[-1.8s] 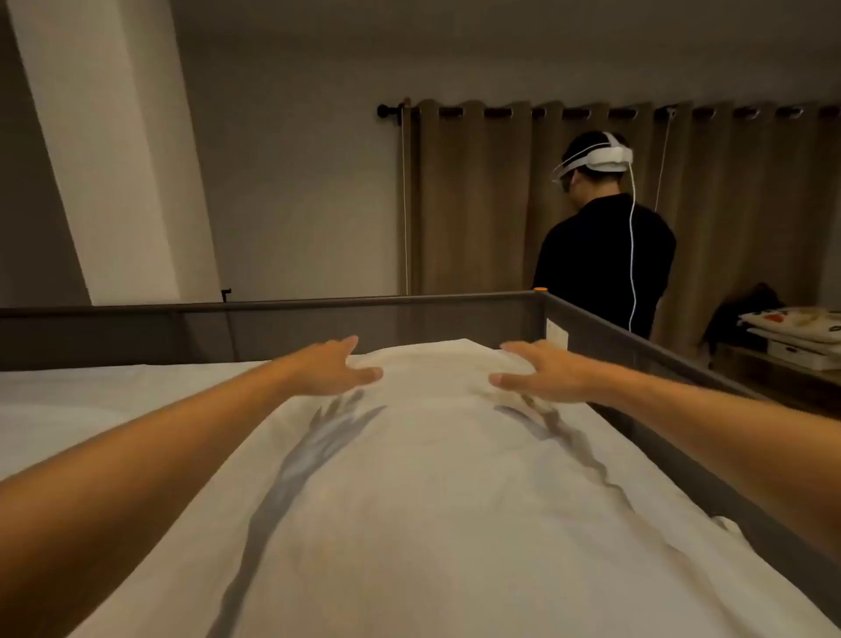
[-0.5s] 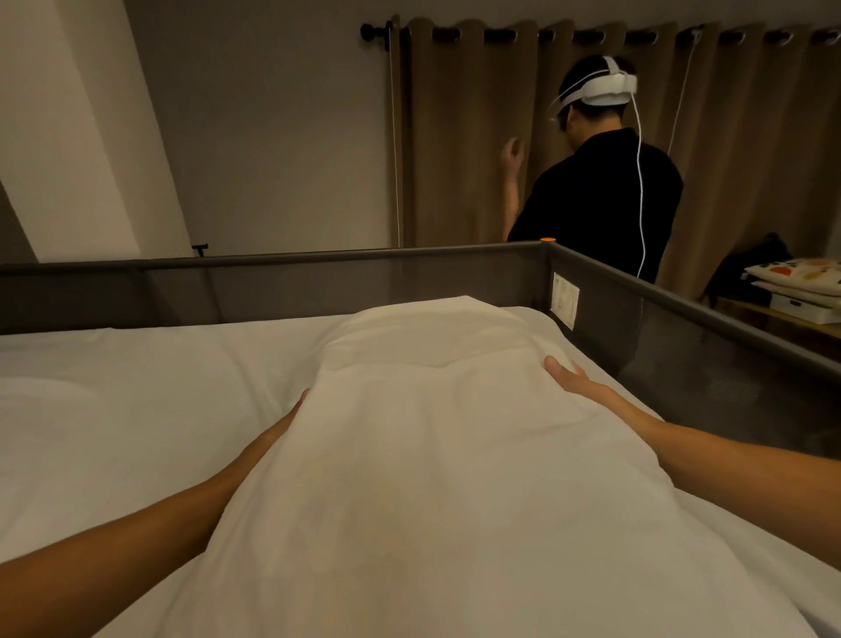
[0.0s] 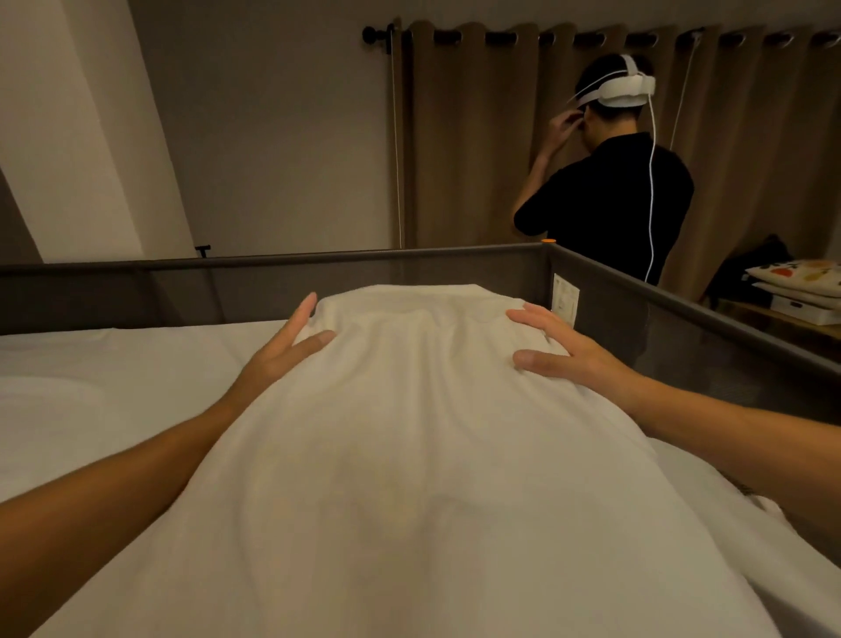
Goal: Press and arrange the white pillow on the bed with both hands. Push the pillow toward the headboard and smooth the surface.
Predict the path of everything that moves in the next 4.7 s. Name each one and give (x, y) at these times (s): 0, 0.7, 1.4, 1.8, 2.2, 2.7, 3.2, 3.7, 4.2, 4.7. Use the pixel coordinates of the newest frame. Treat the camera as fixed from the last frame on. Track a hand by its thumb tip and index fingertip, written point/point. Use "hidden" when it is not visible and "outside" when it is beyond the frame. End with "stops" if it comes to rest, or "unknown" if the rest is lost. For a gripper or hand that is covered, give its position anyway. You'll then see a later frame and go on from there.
white pillow: (427, 454) (429, 447) (132, 348) hidden hidden hidden hidden hidden hidden hidden
left hand: (335, 332)/(323, 296) (357, 355)/(360, 299) outside unknown
right hand: (510, 351)/(502, 305) (490, 366)/(483, 305) (350, 72)/outside outside unknown

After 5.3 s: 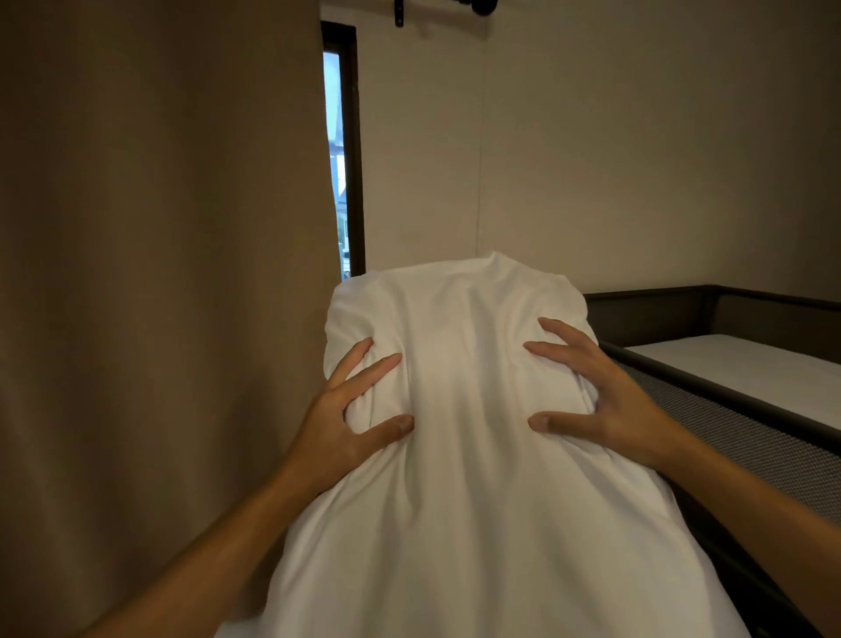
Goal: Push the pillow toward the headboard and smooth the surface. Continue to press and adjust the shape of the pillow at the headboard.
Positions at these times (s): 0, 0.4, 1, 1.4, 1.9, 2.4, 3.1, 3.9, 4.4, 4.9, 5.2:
white pillow: (473, 463) (478, 418) (542, 371) (587, 358) (555, 316) (562, 300) (608, 300) (640, 295) (649, 328) (641, 338) (638, 343)
left hand: (412, 421)/(402, 354) (429, 383)/(422, 327) (498, 334)/(496, 291) (544, 319)/(545, 280) (522, 280)/(531, 252) (532, 256)/(545, 233) (583, 235)/(600, 224) (633, 228)/(644, 216) (651, 270)/(662, 262) (646, 292)/(653, 285) (638, 299)/(651, 295)
right hand: (534, 420)/(526, 343) (532, 390)/(530, 324) (592, 342)/(591, 291) (640, 331)/(644, 284) (598, 288)/(609, 250) (603, 258)/(616, 226) (654, 237)/(666, 222) (687, 233)/(704, 217) (699, 278)/(720, 268) (688, 303)/(711, 296) (684, 311)/(708, 306)

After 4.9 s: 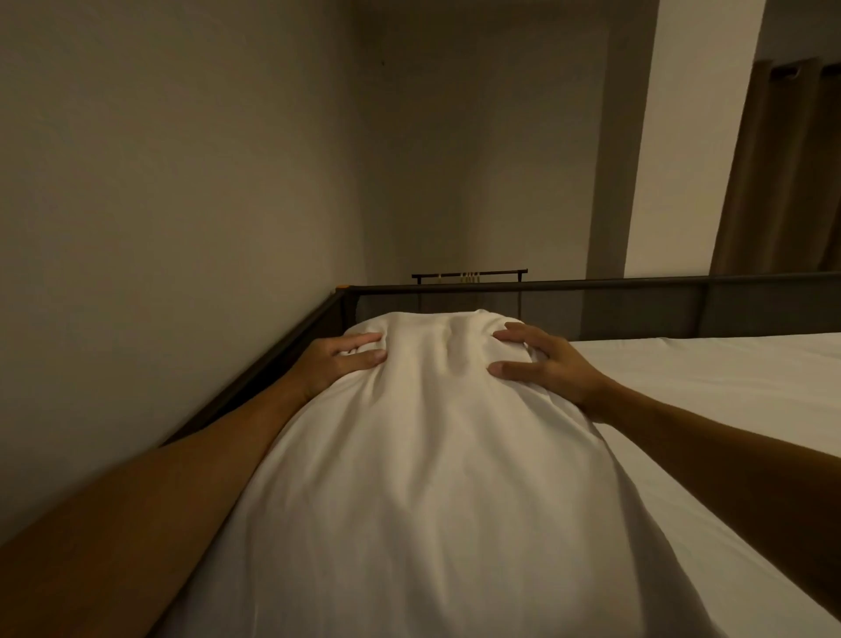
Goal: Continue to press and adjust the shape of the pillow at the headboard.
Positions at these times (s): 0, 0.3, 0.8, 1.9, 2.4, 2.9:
white pillow: (434, 467) (430, 479) (429, 471) (433, 483) (435, 494) (438, 525)
left hand: (387, 356)/(387, 333) (388, 380)/(386, 355) (378, 355)/(368, 340) (392, 365)/(391, 341) (369, 417)/(366, 390) (410, 471)/(411, 421)
right hand: (489, 362)/(493, 331) (484, 379)/(488, 348) (490, 343)/(498, 339) (475, 369)/(482, 348) (520, 425)/(525, 406) (472, 490)/(477, 436)

